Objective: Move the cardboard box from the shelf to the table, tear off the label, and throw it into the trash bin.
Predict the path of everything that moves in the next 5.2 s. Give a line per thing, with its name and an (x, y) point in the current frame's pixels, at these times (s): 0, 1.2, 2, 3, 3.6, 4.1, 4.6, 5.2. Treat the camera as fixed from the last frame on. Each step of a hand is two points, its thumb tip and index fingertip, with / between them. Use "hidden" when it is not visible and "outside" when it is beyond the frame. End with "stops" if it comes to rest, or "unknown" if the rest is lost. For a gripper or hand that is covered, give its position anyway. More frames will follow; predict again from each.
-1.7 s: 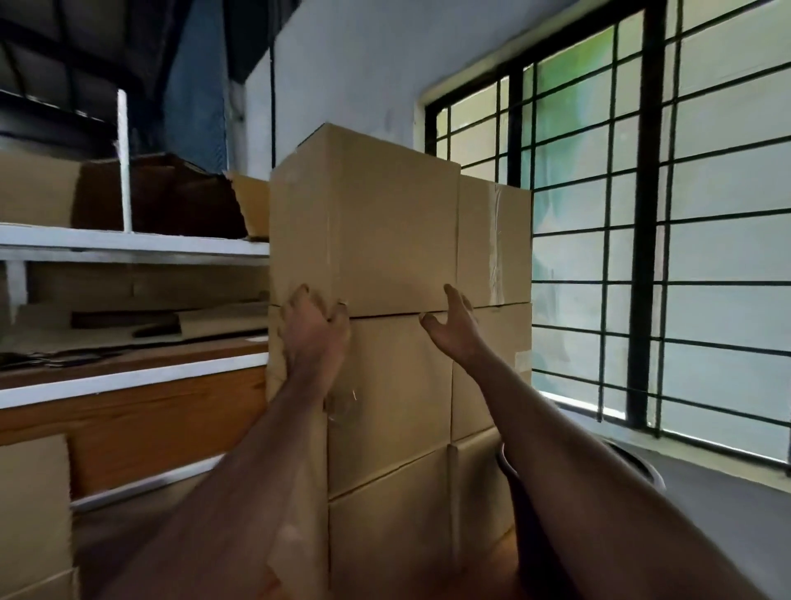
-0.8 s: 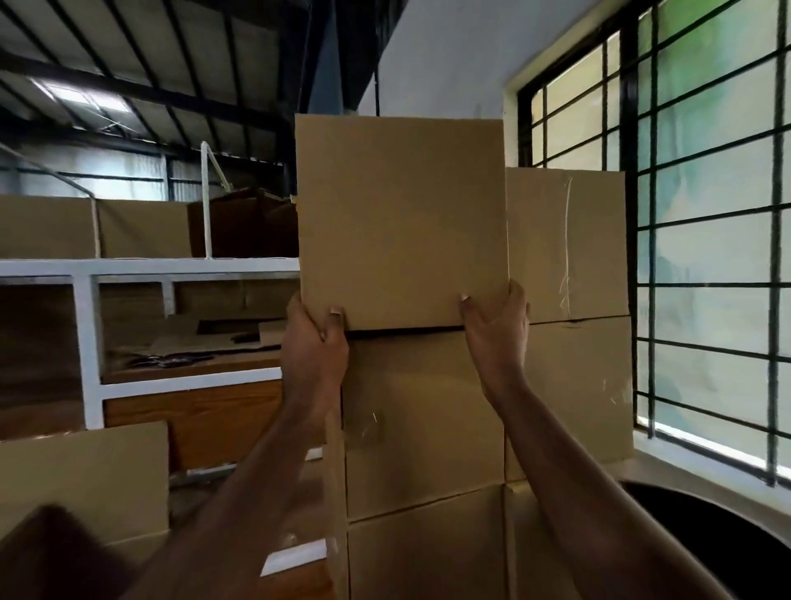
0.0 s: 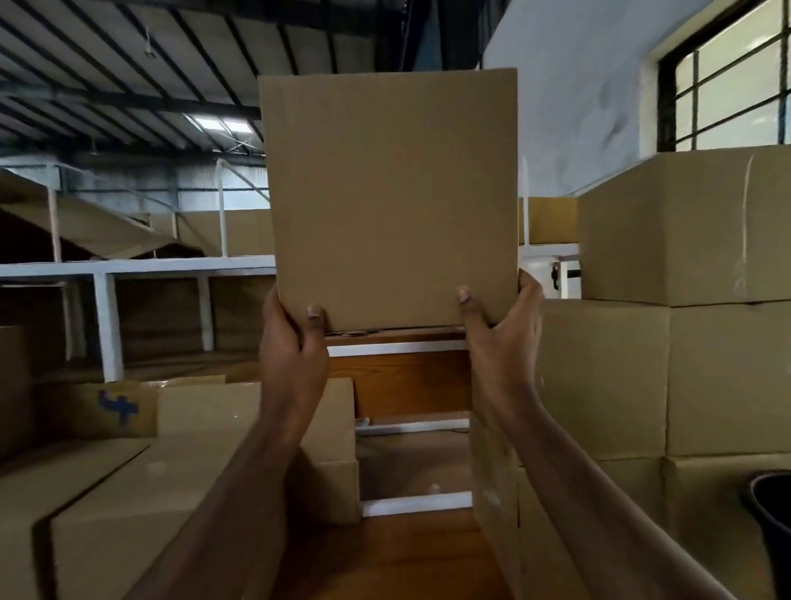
brown cardboard box: (393, 200) (332, 558) outside outside outside outside (347, 593) outside
left hand: (315, 299)/(289, 275) outside outside outside outside outside outside/(247, 584) outside/(246, 579)
right hand: (465, 288)/(515, 264) outside outside outside outside outside outside/(459, 586) outside/(475, 561)

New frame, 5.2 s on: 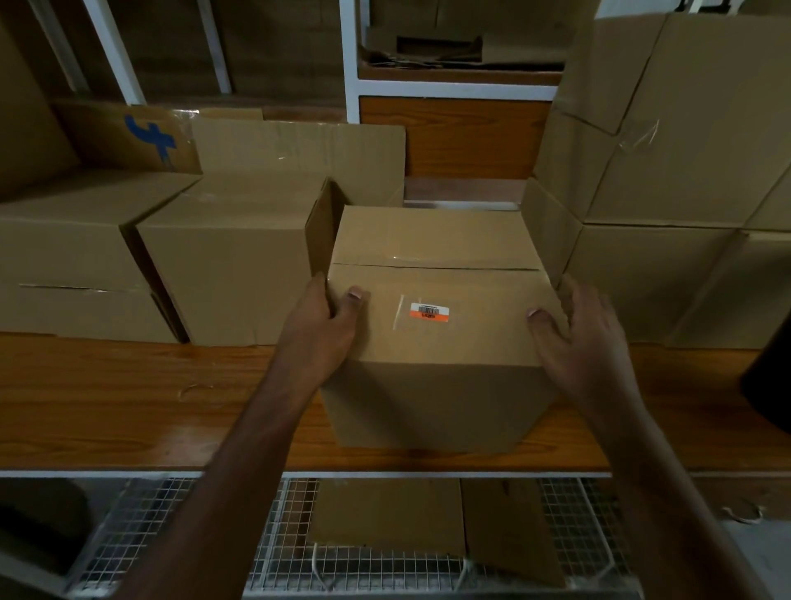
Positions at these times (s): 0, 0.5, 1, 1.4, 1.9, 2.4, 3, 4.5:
small white and orange barcode label: (429, 312) (429, 312) (429, 312) (429, 312) (429, 312) (429, 312) (422, 318) (413, 337)
left hand: (355, 281)/(342, 271) (356, 289)/(342, 273) (366, 280)/(335, 250) (366, 277)/(337, 249) (366, 275)/(339, 252) (366, 272)/(339, 254) (365, 271)/(340, 254) (362, 283)/(320, 248)
right hand: (532, 308)/(559, 274) (447, 296)/(457, 289) (458, 326)/(459, 324) (480, 328)/(469, 310) (474, 344)/(467, 306) (475, 318)/(465, 306) (458, 329)/(452, 330) (439, 351)/(446, 363)

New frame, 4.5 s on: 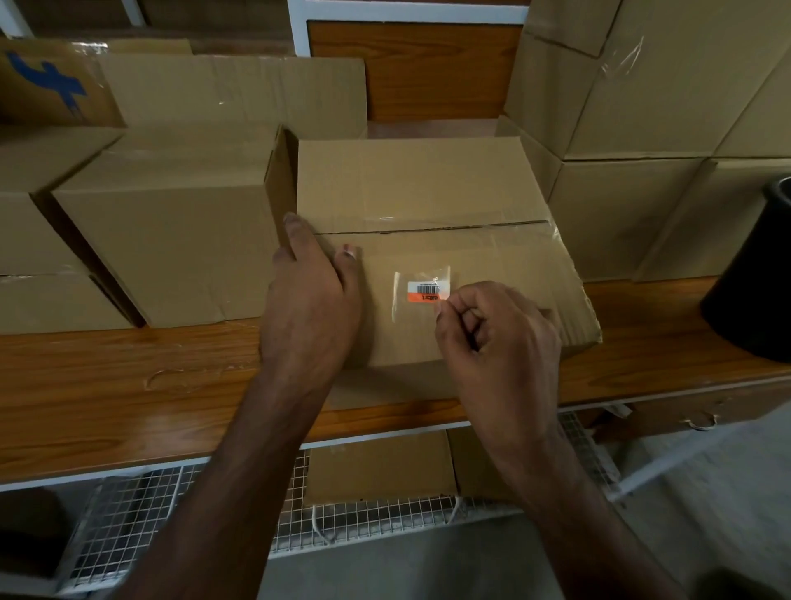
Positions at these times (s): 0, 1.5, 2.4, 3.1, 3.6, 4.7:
brown cardboard box: (433, 272) (429, 268) (436, 263) (443, 263) (436, 269) (410, 274)
small white and orange barcode label: (428, 291) (416, 295) (413, 320) (408, 303) (472, 265) (606, 208)
left hand: (346, 238)/(290, 201) (344, 221)/(295, 194) (342, 224)/(295, 197) (350, 219)/(301, 191) (350, 216)/(302, 188) (495, 177)/(483, 162)
right hand: (442, 305)/(450, 317) (437, 310)/(427, 298) (417, 316)/(396, 286) (409, 306)/(400, 299) (469, 265)/(466, 273) (613, 244)/(597, 228)

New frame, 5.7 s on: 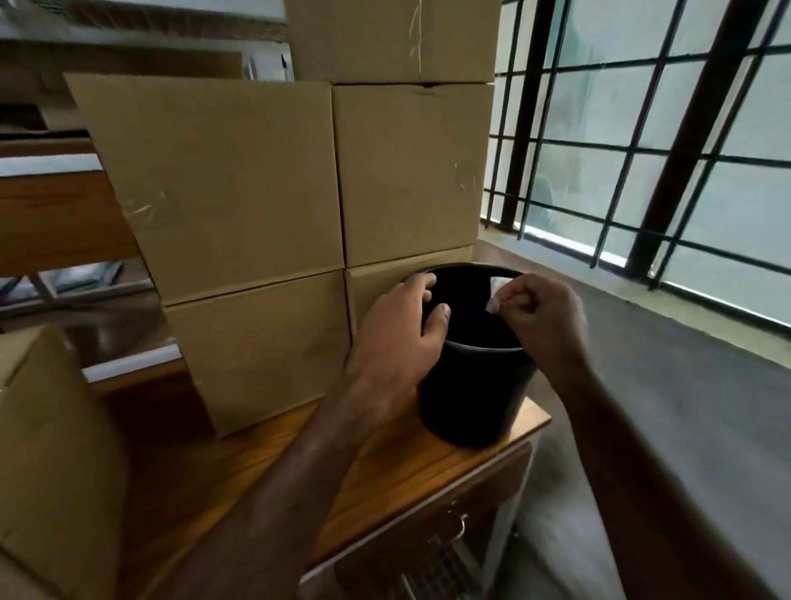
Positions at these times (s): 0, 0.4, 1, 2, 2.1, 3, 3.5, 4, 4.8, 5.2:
brown cardboard box: (56, 470) (56, 470) (56, 470) outside outside outside outside hidden hidden hidden
small white and orange barcode label: (497, 293) (494, 322) hidden hidden hidden hidden hidden hidden hidden hidden
left hand: (447, 300)/(436, 268) (455, 300)/(441, 270) (409, 315)/(398, 286) outside outside outside unknown
right hand: (499, 303)/(499, 300) (500, 306)/(493, 311) (451, 318)/(443, 308) outside outside outside/(57, 434) outside outside outside outside

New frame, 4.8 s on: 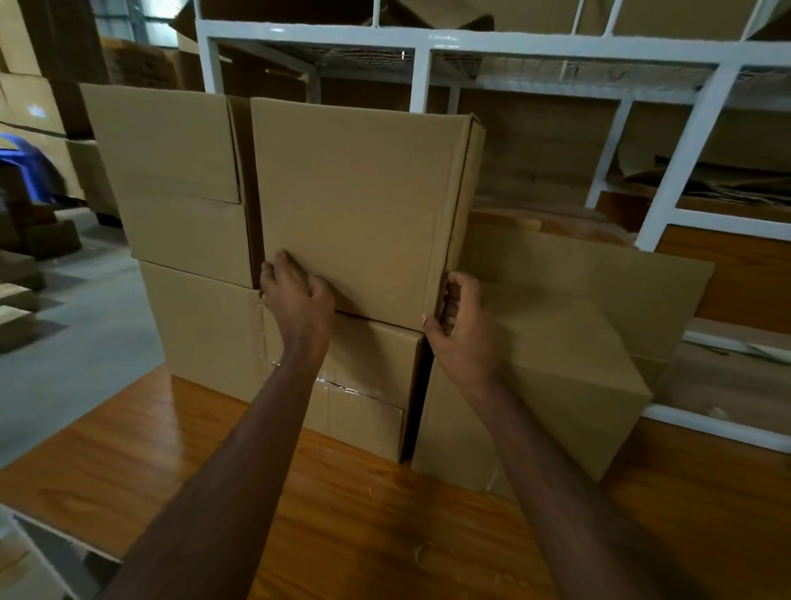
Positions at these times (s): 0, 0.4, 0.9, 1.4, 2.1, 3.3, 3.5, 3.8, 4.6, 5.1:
brown cardboard box: (365, 213) (627, 282) stops
left hand: (311, 278)/(282, 255) (410, 317)/(404, 284) outside outside outside outside outside outside outside outside
right hand: (424, 315)/(451, 275) (507, 340)/(512, 317) outside unknown

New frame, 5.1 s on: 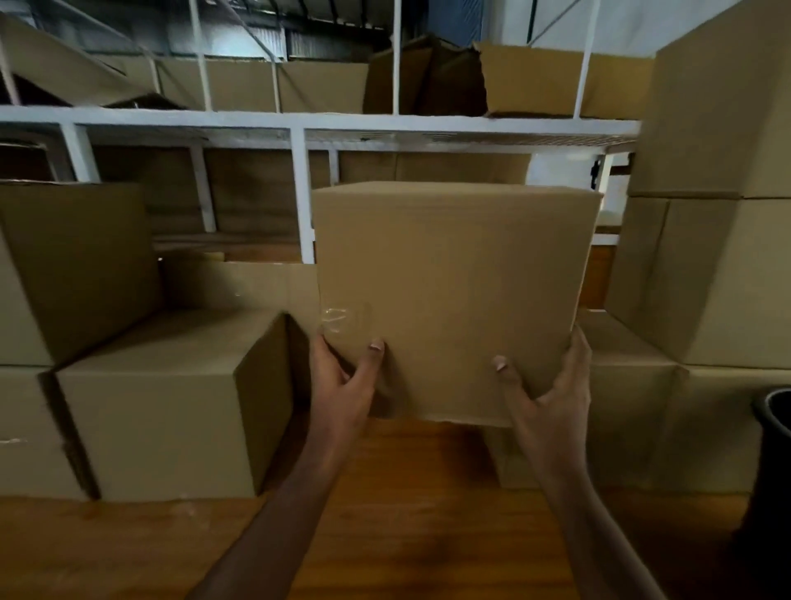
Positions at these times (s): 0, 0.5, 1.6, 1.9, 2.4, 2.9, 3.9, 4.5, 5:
brown cardboard box with white label: (451, 303) (361, 410) (391, 459) (394, 460) (381, 416) (382, 451) (383, 462) (379, 446) (377, 449)
left hand: (376, 339)/(341, 310) (298, 447)/(270, 420) (305, 596)/(290, 545) outside/(294, 552) (270, 508)/(263, 477) (277, 460)/(277, 440) (298, 479)/(290, 455) (307, 432)/(260, 410) (304, 434)/(242, 390)
right hand: (496, 359)/(567, 318) (413, 469)/(483, 420) outside/(486, 537) outside/(484, 543) (454, 519)/(485, 467) (465, 449)/(479, 425) (468, 499)/(476, 486) (477, 445)/(485, 470) (473, 441)/(499, 413)

